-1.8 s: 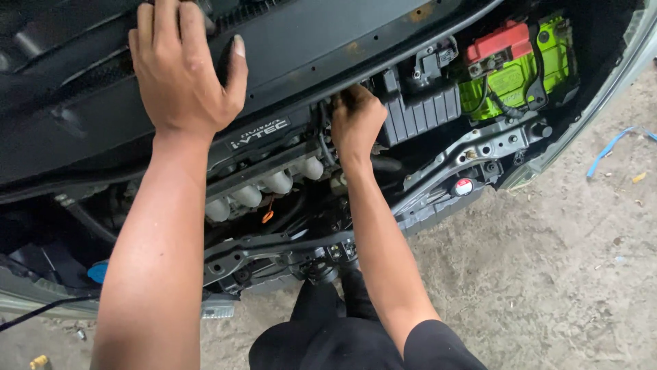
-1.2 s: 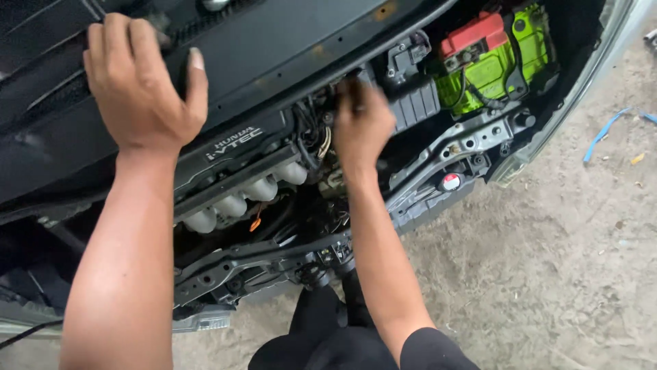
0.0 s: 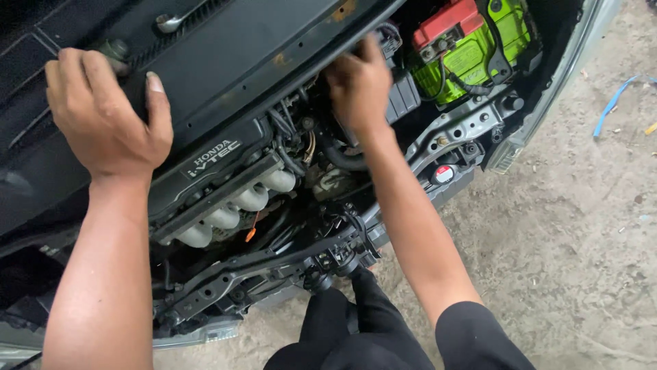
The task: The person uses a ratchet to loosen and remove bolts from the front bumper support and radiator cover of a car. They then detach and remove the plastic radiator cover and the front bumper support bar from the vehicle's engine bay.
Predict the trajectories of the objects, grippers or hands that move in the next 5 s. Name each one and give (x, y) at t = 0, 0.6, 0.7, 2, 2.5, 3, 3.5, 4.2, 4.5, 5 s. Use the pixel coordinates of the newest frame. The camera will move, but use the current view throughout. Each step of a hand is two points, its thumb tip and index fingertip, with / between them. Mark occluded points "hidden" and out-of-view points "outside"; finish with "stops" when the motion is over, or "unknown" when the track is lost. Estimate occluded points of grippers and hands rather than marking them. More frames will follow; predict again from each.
right hand: (329, 63)/(329, 48) (341, 55)/(348, 30) (356, 60)/(363, 24) (351, 43)/(381, 20) (371, 51)/(396, 27) (367, 56)/(402, 49) (364, 60)/(400, 31) (364, 66)/(374, 43) (369, 79)/(372, 43) (410, 55)/(406, 51)

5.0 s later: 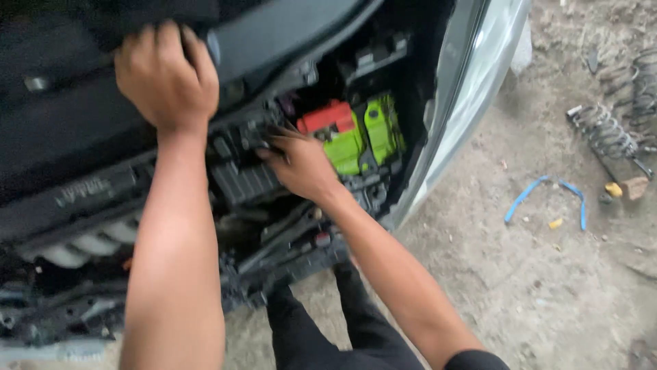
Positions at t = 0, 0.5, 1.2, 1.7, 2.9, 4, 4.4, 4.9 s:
left hand: (185, 32)/(180, 57) (182, 44)/(179, 67) (182, 41)/(179, 70) (337, 121)/(328, 103) (304, 164)/(304, 130) (299, 167)/(302, 131) (302, 171)/(291, 169) (298, 168)/(287, 169)
right hand: (275, 152)/(276, 146) (363, 38)/(378, 55) (369, 37)/(378, 43) (368, 36)/(383, 43) (373, 43)/(388, 40) (320, 178)/(331, 159) (305, 146)/(303, 134) (299, 145)/(296, 144)

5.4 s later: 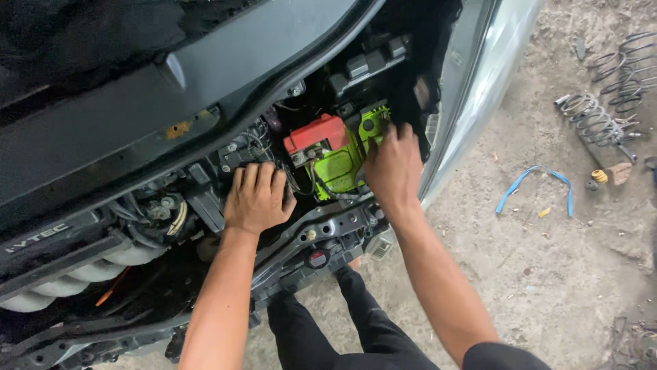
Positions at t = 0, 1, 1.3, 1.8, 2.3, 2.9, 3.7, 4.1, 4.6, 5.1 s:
left hand: (287, 184)/(276, 181) (287, 183)/(276, 180) (288, 184)/(278, 178) (288, 183)/(278, 179) (290, 181)/(277, 180) (290, 184)/(276, 175) (276, 294)/(279, 280) (279, 283)/(279, 283) (251, 349)/(249, 346) (186, 341)/(147, 294)
right hand: (376, 144)/(385, 131) (396, 171)/(390, 158) (389, 190)/(388, 168) (377, 223)/(381, 189) (381, 223)/(380, 191) (379, 266)/(371, 241) (332, 281)/(326, 265) (342, 251)/(340, 253) (267, 323)/(269, 320) (223, 335)/(217, 312)

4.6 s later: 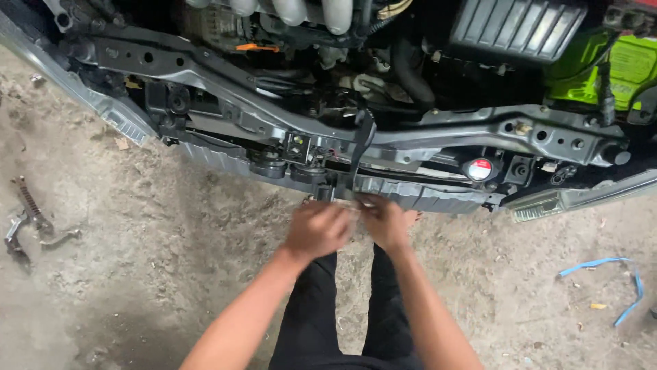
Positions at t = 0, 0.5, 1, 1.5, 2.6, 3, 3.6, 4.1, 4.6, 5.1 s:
left hand: (351, 212)/(349, 208) (298, 156)/(309, 72) (298, 153)/(305, 82) (296, 151)/(300, 84) (298, 152)/(301, 87) (297, 151)/(300, 88) (297, 152)/(301, 88) (280, 125)/(292, 70) (282, 123)/(287, 77) (278, 123)/(283, 79)
right hand: (360, 204)/(361, 204) (324, 181)/(336, 153) (324, 185)/(333, 151) (321, 186)/(323, 162) (315, 180)/(313, 163) (307, 184)/(308, 162) (296, 185)/(317, 156) (254, 186)/(251, 162) (272, 160)/(275, 157) (266, 175)/(271, 156)

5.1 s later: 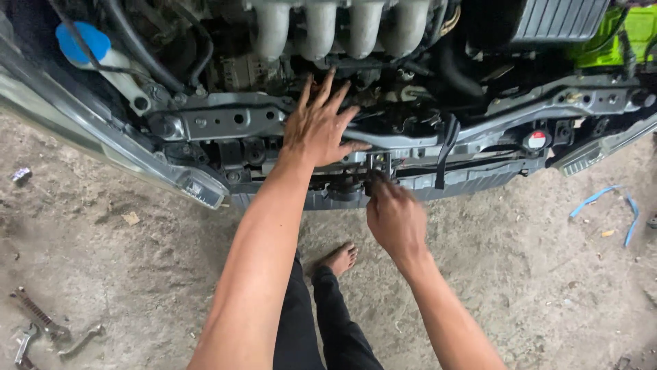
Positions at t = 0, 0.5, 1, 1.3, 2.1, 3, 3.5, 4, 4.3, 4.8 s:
left hand: (368, 148)/(356, 109) (366, 150)/(357, 111) (375, 146)/(361, 109) (368, 150)/(356, 113) (418, 94)/(388, 106) (329, 107)/(316, 94) (199, 130)/(176, 115) (127, 109)/(99, 72) (111, 113)/(105, 74) (102, 116)/(108, 78)
right hand: (375, 198)/(373, 179) (446, 130)/(449, 130) (418, 65)/(431, 98) (421, 72)/(428, 100) (452, 97)/(453, 116) (446, 103)/(449, 118) (423, 80)/(423, 78) (191, 78)/(193, 77) (171, 70)/(180, 75) (173, 48)/(181, 50)

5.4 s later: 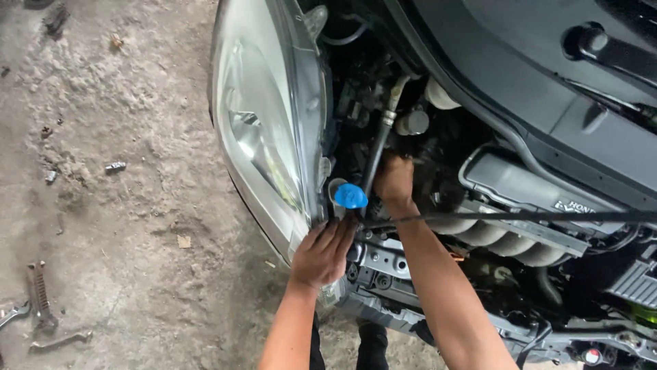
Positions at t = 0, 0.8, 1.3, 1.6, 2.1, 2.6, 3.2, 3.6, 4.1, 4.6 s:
left hand: (339, 246)/(357, 224) (347, 248)/(357, 222) (346, 249)/(357, 222) (347, 251)/(357, 223) (347, 250)/(357, 223) (348, 251)/(357, 222) (349, 256)/(357, 226) (344, 253)/(361, 236) (598, 335)/(609, 315) outside
right hand: (380, 164)/(380, 166) (358, 104)/(356, 111) (348, 89)/(349, 95) (346, 92)/(342, 98) (348, 90)/(345, 90) (340, 39)/(344, 66) (460, 195)/(451, 189) (483, 296)/(486, 292) (614, 362)/(601, 354) outside

